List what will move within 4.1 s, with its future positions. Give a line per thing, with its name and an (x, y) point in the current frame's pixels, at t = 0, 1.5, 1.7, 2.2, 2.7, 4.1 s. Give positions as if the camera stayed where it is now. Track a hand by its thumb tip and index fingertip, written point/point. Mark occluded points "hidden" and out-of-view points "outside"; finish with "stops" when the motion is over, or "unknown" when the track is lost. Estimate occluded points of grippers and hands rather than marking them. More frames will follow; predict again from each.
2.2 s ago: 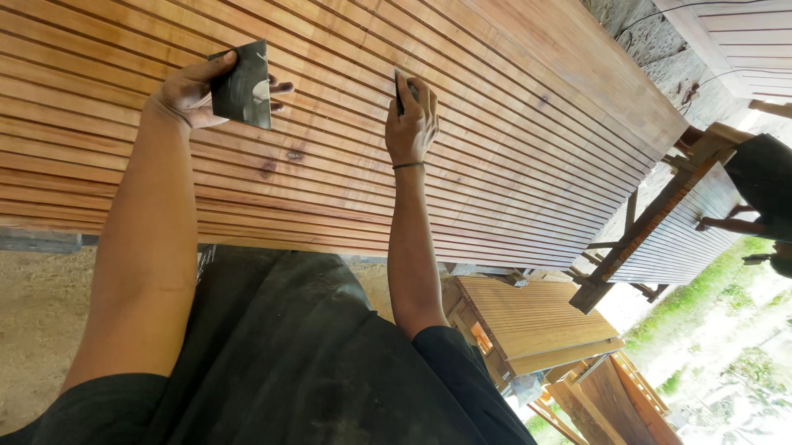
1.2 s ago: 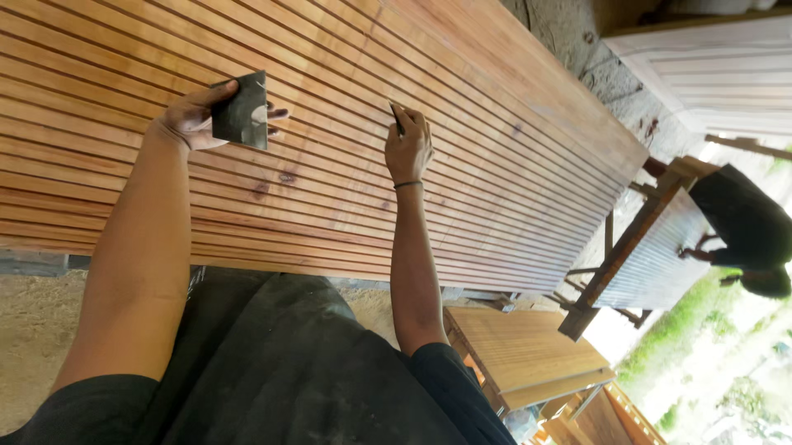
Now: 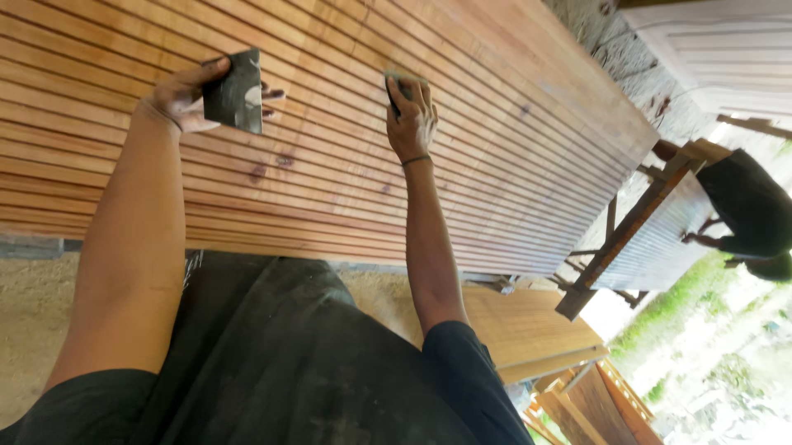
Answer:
large dark metal scraper: (234, 93) (232, 92) (233, 93) (236, 96) (238, 112) (238, 104)
small dark metal scraper: (394, 89) (396, 74) (403, 78) (386, 64) (413, 74) (421, 51)
left hand: (224, 60)/(254, 77) (229, 65)/(255, 83) (227, 73)/(258, 83) (225, 69)/(258, 73) (227, 77)/(261, 78) (233, 83)/(255, 97)
right hand: (393, 99)/(389, 75) (396, 91)/(394, 66) (406, 92)/(395, 74) (388, 68)/(388, 55) (414, 69)/(409, 49) (420, 64)/(415, 43)

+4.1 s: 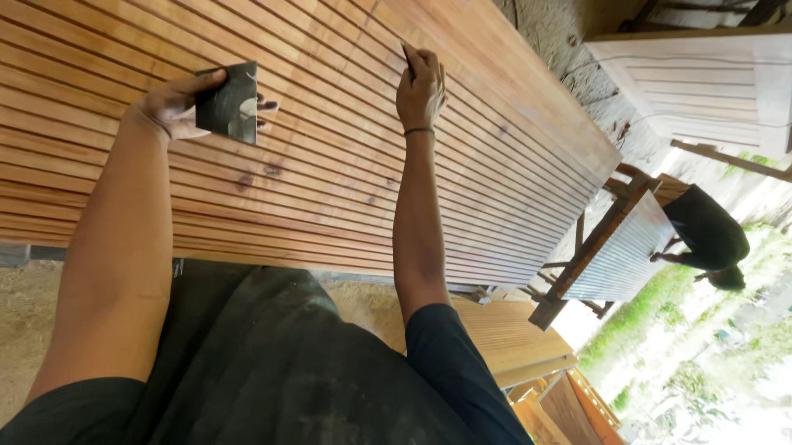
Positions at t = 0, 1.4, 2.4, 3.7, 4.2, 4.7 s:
large dark metal scraper: (228, 103) (235, 100) (235, 94) (249, 103) (242, 99) (244, 96)
small dark metal scraper: (408, 62) (377, 43) (374, 37) (379, 51) (372, 59) (360, 47)
left hand: (223, 81)/(245, 97) (226, 72)/(261, 76) (229, 62)/(261, 73) (243, 71)/(269, 83) (234, 67)/(263, 78) (239, 62)/(272, 73)
right hand: (407, 74)/(403, 54) (379, 48)/(373, 24) (378, 49)/(370, 23) (383, 58)/(376, 34) (380, 70)/(366, 44) (366, 53)/(360, 33)

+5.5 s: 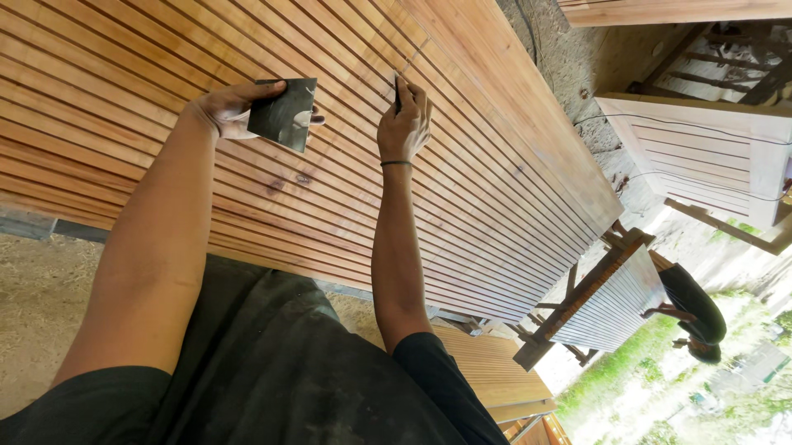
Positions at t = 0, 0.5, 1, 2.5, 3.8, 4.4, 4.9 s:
large dark metal scraper: (283, 114) (280, 108) (281, 109) (306, 115) (368, 328) (362, 385) (384, 378)
small dark metal scraper: (397, 94) (401, 106) (387, 77) (403, 98) hidden (414, 414) (392, 393)
left hand: (283, 84)/(311, 95) (282, 84)/(311, 97) (284, 82)/(311, 94) (303, 92)/(325, 98) (347, 324)/(355, 298) (368, 400)/(377, 367) (398, 380)/(376, 380)
right hand: (396, 100)/(398, 74) (409, 117)/(400, 97) (387, 93)/(388, 73) (408, 117)/(400, 95) (401, 366)/(396, 356) (402, 420)/(393, 422) (387, 398)/(377, 402)

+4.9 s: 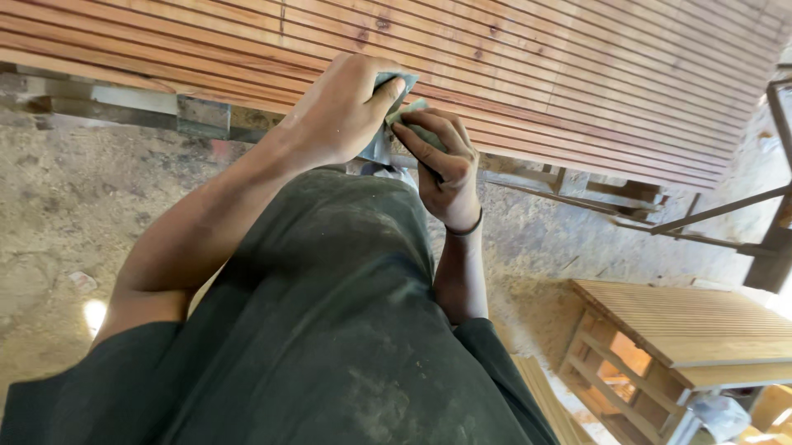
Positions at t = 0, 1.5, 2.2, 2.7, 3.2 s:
large dark metal scraper: (391, 89) (340, 89) (336, 9) outside (321, 12)
small dark metal scraper: (415, 126) (446, 103) (407, 33) (412, 26) (388, 41)
left hand: (405, 82)/(387, 104) (314, 71)/(329, 74) outside outside/(308, 16) outside/(316, 17)
right hand: (418, 150)/(394, 126) (464, 125)/(460, 93) (413, 61)/(397, 32) (402, 67)/(386, 30) (377, 69)/(360, 32)

